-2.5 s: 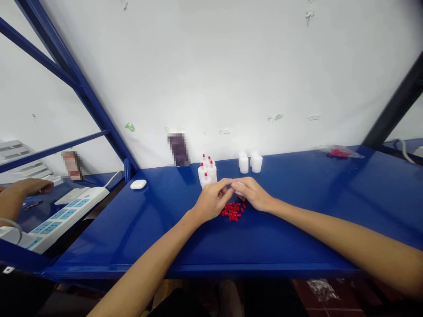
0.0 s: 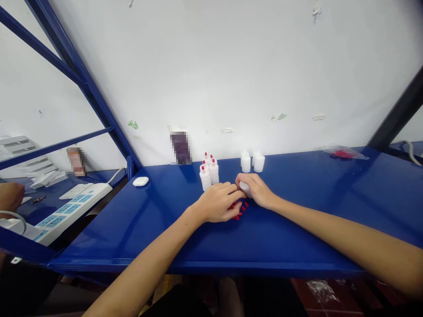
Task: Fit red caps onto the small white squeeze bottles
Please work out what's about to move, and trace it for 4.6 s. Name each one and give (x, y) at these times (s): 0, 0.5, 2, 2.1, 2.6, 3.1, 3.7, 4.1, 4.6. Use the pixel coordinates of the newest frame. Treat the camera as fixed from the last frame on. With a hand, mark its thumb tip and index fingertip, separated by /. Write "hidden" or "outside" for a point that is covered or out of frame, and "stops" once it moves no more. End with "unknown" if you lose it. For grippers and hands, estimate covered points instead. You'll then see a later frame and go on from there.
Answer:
small white squeeze bottle: (244, 187) (246, 185) hidden hidden (232, 188) (226, 179) (228, 174) (230, 180) (224, 189)
left hand: (239, 205)/(241, 201) (247, 218)/(250, 211) (234, 192)/(238, 190) (234, 192)/(239, 190) (229, 187)/(229, 187) (230, 199)/(234, 200) (222, 196)/(221, 204) (218, 202)/(229, 200) (218, 207)/(229, 208)
right hand: (239, 174)/(241, 189) (241, 171)/(240, 186) (233, 189)/(242, 198) (232, 189)/(237, 197) (236, 182)/(233, 185) (235, 186)/(233, 186) (226, 180)/(224, 168) (226, 185)/(225, 178) (221, 194)/(223, 187)

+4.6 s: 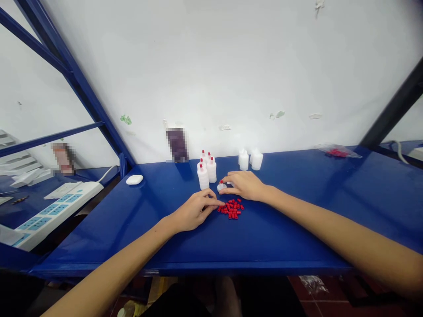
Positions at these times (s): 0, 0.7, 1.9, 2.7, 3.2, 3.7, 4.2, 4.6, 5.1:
small white squeeze bottle: (221, 188) (221, 190) hidden hidden hidden (215, 180) stops
small white squeeze bottle: hidden hidden (235, 184) (231, 179) (228, 176) (204, 162) hidden hidden hidden
small red cap: hidden (221, 207) (227, 183) (224, 179) (222, 176) (203, 152) hidden hidden hidden
small red cap: (221, 182) hidden hidden (214, 175) stops
left hand: (215, 206)/(227, 207) (219, 208)/(225, 207) (227, 186)/(230, 182) (230, 192)/(237, 188) (221, 180)/(224, 175) (214, 175)/(216, 170) (217, 196)/(223, 195) (215, 198)/(223, 198) (223, 204)/(227, 203)
right hand: (219, 193)/(221, 185) (217, 186)/(226, 189) (231, 189)/(233, 191) (227, 189)/(231, 196) (226, 184)/(222, 175) (229, 181)/(225, 176) (229, 181)/(218, 178) (224, 184)/(215, 177) (232, 174)/(226, 186)

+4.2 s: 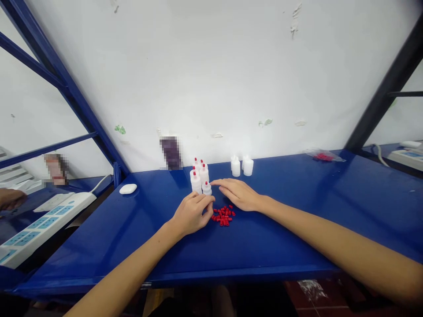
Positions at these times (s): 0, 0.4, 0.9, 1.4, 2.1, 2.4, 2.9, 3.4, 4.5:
small red cap: hidden hidden (218, 210) (212, 191) (219, 192) (219, 193) (222, 197) hidden hidden
left hand: (210, 204)/(216, 203) (208, 206)/(216, 205) (216, 211)/(219, 210) (213, 196)/(213, 194) (220, 195)/(221, 193) (221, 196)/(222, 193) (222, 198)/(224, 195) (220, 200)/(225, 196) (214, 198)/(220, 196)
right hand: (221, 188)/(210, 185) (217, 191)/(208, 184) (223, 182)/(219, 193) (225, 194)/(219, 193) (221, 193)/(218, 195) (219, 193)/(216, 194) (222, 200)/(213, 190) (217, 196)/(212, 190) (228, 179)/(225, 181)

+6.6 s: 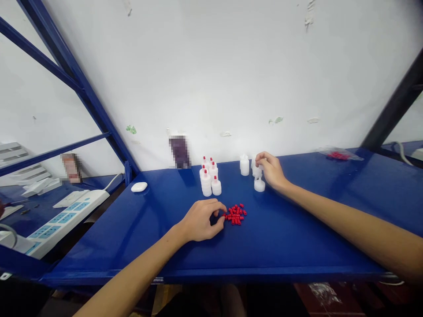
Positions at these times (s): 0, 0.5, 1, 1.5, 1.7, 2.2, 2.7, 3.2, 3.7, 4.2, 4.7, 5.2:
white squeeze bottle: (258, 172) (268, 173) (284, 176) (286, 177) (284, 175) (277, 168) (263, 166) (253, 172) (251, 175) (242, 180) (246, 181) (249, 183)
small white squeeze bottle: (259, 185) (259, 185) (259, 185) (253, 182) (250, 177) (252, 174) (256, 168) hidden hidden hidden hidden hidden
white nozzle lid: hidden hidden (277, 180) (277, 180) (277, 180) (277, 180) hidden hidden hidden (271, 182) (272, 174) (264, 173)
left hand: (222, 218)/(228, 214) (221, 215)/(226, 213) (268, 197)/(260, 173) (256, 188)/(253, 180) (253, 182)/(251, 172) (258, 178)/(252, 169) (262, 174)/(264, 158) (259, 176)/(251, 165) (254, 180)/(253, 167) (246, 186)/(245, 178) (249, 187)/(251, 179) (250, 188)/(253, 179)
right hand: (259, 162)/(257, 162) (272, 157)/(270, 165) (281, 169)/(276, 160) (283, 189)/(282, 184) (282, 185)/(293, 182) (271, 176)/(282, 176) (260, 167)/(255, 172) (259, 169)/(251, 178) (253, 178)/(251, 174) (268, 185)/(270, 177) (273, 178)/(263, 165) (267, 177)/(257, 170)

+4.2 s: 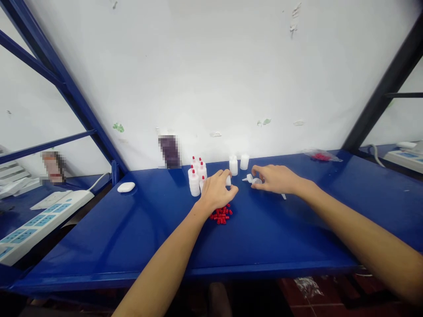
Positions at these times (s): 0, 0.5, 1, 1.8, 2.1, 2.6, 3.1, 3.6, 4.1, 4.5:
white squeeze bottle: (228, 180) (232, 182) (234, 184) (245, 186) (241, 189) (241, 189) (241, 190) (241, 190) (241, 191) (238, 193)
white nozzle lid: (256, 182) (258, 175) (250, 173) hidden hidden hidden hidden hidden hidden hidden
left hand: (232, 186)/(232, 179) (235, 187)/(237, 180) (236, 189)/(238, 180) (240, 192)/(245, 176) (242, 194)/(242, 185) (256, 207)/(255, 191) (202, 213)/(205, 212) (206, 213)/(209, 208) (209, 221)/(217, 213) (209, 218)/(214, 215)
right hand: (254, 185)/(256, 178) (259, 179)/(250, 166) (253, 177)/(244, 171) (247, 192)/(242, 186) (254, 183)/(255, 176) (262, 173)/(256, 167) (248, 167)/(245, 163) (246, 177)/(243, 168) (238, 173)/(233, 174) (236, 177)/(232, 176)

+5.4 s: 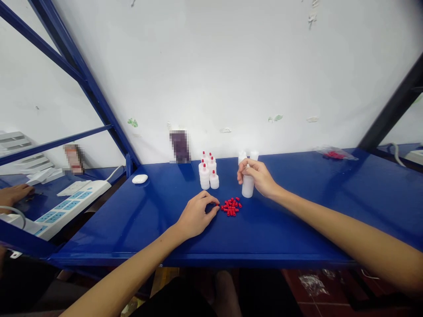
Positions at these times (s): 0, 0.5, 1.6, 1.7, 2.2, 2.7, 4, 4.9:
white squeeze bottle: (248, 186) (245, 185) (238, 182) (239, 181) (240, 181) stops
small red cap: (219, 205) (219, 188) (233, 182) (232, 180) (233, 174) (233, 168) hidden hidden
left hand: (217, 206)/(221, 205) (220, 192)/(222, 189) (228, 181)/(236, 183) (229, 180)/(236, 183) (237, 182)/(243, 182) (235, 169)/(235, 170) (210, 170)/(213, 168) (233, 193)/(236, 197)
right hand: (242, 173)/(241, 173) (240, 174)/(239, 182) (231, 186)/(238, 189) (231, 184)/(238, 188) (234, 178)/(243, 190) (239, 170)/(242, 187) (240, 166)/(238, 182) (237, 168)/(236, 180)

